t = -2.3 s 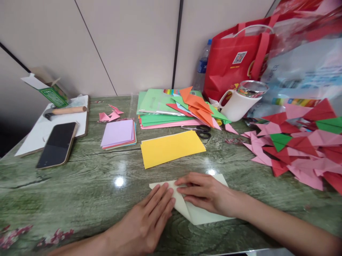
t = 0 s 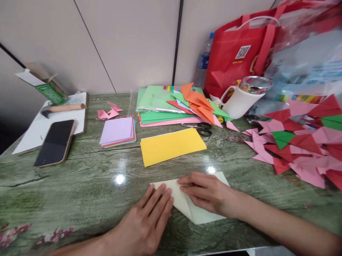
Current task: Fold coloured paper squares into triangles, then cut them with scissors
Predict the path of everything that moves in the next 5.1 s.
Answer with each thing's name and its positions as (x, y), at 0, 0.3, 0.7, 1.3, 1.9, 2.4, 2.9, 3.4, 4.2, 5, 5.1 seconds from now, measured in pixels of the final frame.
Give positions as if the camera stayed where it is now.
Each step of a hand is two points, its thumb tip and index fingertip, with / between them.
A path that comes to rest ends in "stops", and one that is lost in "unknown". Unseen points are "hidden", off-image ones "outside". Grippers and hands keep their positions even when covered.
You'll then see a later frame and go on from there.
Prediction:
pale cream paper sheet: (193, 201) (193, 201) (194, 201) (194, 200) (195, 195) (194, 196) (196, 193) (183, 188) (191, 192) (187, 192) (186, 191)
left hand: (166, 216)/(175, 201) (165, 215)/(175, 201) (163, 215)/(174, 201) (170, 221)/(169, 195) outside/(176, 203) outside/(181, 216) outside/(176, 204) (167, 255)/(167, 205) (184, 191)/(194, 172) (181, 195)/(198, 195) (182, 195)/(199, 196)
right hand: (189, 196)/(181, 193) (190, 197)/(181, 194) (190, 197)/(182, 195) (185, 203)/(182, 197) (187, 210)/(178, 203) (185, 225)/(171, 204) (200, 247)/(187, 220) (220, 182)/(211, 167) (212, 196)/(200, 176) (216, 201)/(203, 192) (215, 198)/(204, 192)

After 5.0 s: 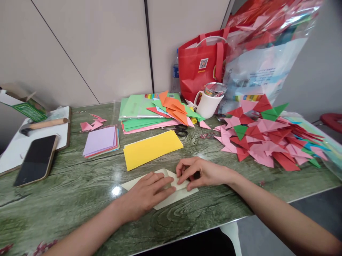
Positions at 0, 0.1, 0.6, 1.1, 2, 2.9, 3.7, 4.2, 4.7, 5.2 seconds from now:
left hand: (160, 193)/(175, 190) (160, 193)/(176, 191) (162, 191)/(180, 187) (166, 197)/(177, 194) (169, 201)/(175, 199) (171, 201)/(175, 200) (170, 204)/(174, 203) stops
right hand: (186, 192)/(177, 187) (186, 190)/(177, 187) (185, 188)/(179, 183) (186, 195)/(179, 188) (185, 199)/(178, 191) (186, 201)/(178, 196) (185, 202)/(179, 197) (186, 203)/(179, 198) (190, 194)/(188, 195) (192, 192)/(195, 196)

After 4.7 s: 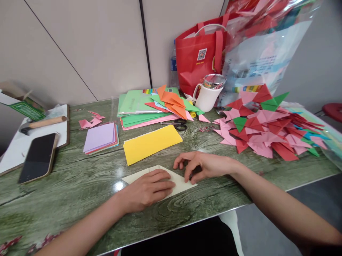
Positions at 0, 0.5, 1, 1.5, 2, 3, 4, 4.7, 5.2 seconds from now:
pale cream paper sheet: (160, 183) (161, 182) (160, 183) (160, 183) (158, 184) (162, 186) (152, 203) (171, 102) (169, 102)
left hand: (168, 196)/(175, 195) (169, 194)/(174, 195) (170, 194)/(174, 195) (170, 194)/(175, 194) (169, 196)/(176, 196) (163, 186)/(173, 179) (138, 158)/(135, 153) (134, 159)/(139, 160) (138, 167)/(145, 166)
right hand: (189, 186)/(187, 186) (191, 184)/(194, 188) (194, 183)/(195, 187) (193, 185)/(193, 184) (193, 195)/(173, 184) (207, 210)/(190, 188) (187, 184)/(187, 186) (181, 107)/(182, 109) (167, 137)/(166, 136)

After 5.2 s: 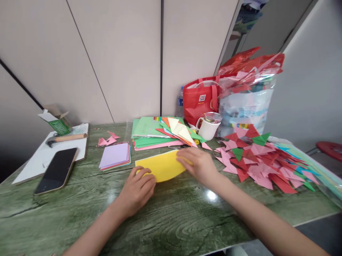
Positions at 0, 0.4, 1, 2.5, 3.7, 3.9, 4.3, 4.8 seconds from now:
yellow paper sheet: (163, 166) (182, 202) (187, 200) (188, 204) stops
left hand: (153, 183)/(159, 184) (169, 205)/(167, 205) (165, 199)/(168, 191) (172, 229)/(176, 211) (167, 226)/(176, 213) stops
right hand: (179, 159)/(177, 158) (170, 218)/(174, 212) (171, 204)/(175, 193) (183, 204)/(178, 204) (183, 203)/(181, 205) stops

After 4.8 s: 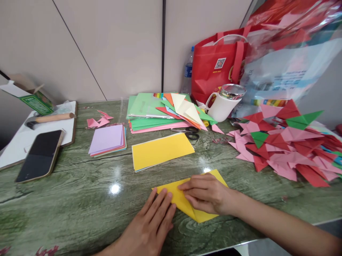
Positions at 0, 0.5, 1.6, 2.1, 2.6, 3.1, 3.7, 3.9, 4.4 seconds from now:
yellow paper sheet: (192, 197) (192, 197) (192, 197) (194, 197) (195, 196) (199, 193) (197, 192) (196, 191) (178, 196)
left hand: (165, 220)/(177, 206) (165, 220)/(178, 206) (165, 219)/(177, 206) (171, 226)/(173, 201) outside/(176, 202) outside/(187, 210) (167, 244)/(164, 196) (167, 242)/(165, 196) (151, 224)/(147, 199)
right hand: (187, 196)/(184, 199) (187, 196)/(184, 199) (187, 195)/(187, 200) (188, 197)/(188, 202) (189, 204)/(185, 200) (189, 216)/(177, 208) (202, 237)/(184, 215) (204, 242)/(189, 219) (204, 179)/(200, 164)

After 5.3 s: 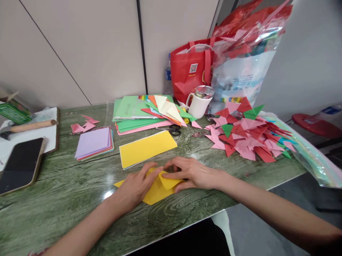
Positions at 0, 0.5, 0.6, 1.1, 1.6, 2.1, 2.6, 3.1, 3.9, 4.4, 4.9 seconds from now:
left hand: (149, 180)/(162, 169) (150, 185)/(165, 178) (150, 185)/(165, 178) (153, 190)/(167, 185) (150, 190)/(166, 187) (161, 190)/(158, 187) (164, 191)/(157, 192) (165, 196)/(158, 192) (163, 195)/(171, 185) stops
right hand: (175, 192)/(162, 177) (179, 183)/(169, 177) (178, 185)/(168, 176) (180, 193)/(169, 184) (179, 196)/(167, 187) (179, 200)/(169, 190) (179, 201)/(169, 191) (180, 195)/(169, 190) (185, 194)/(174, 190) (188, 191)/(180, 190) (187, 191)/(179, 190)

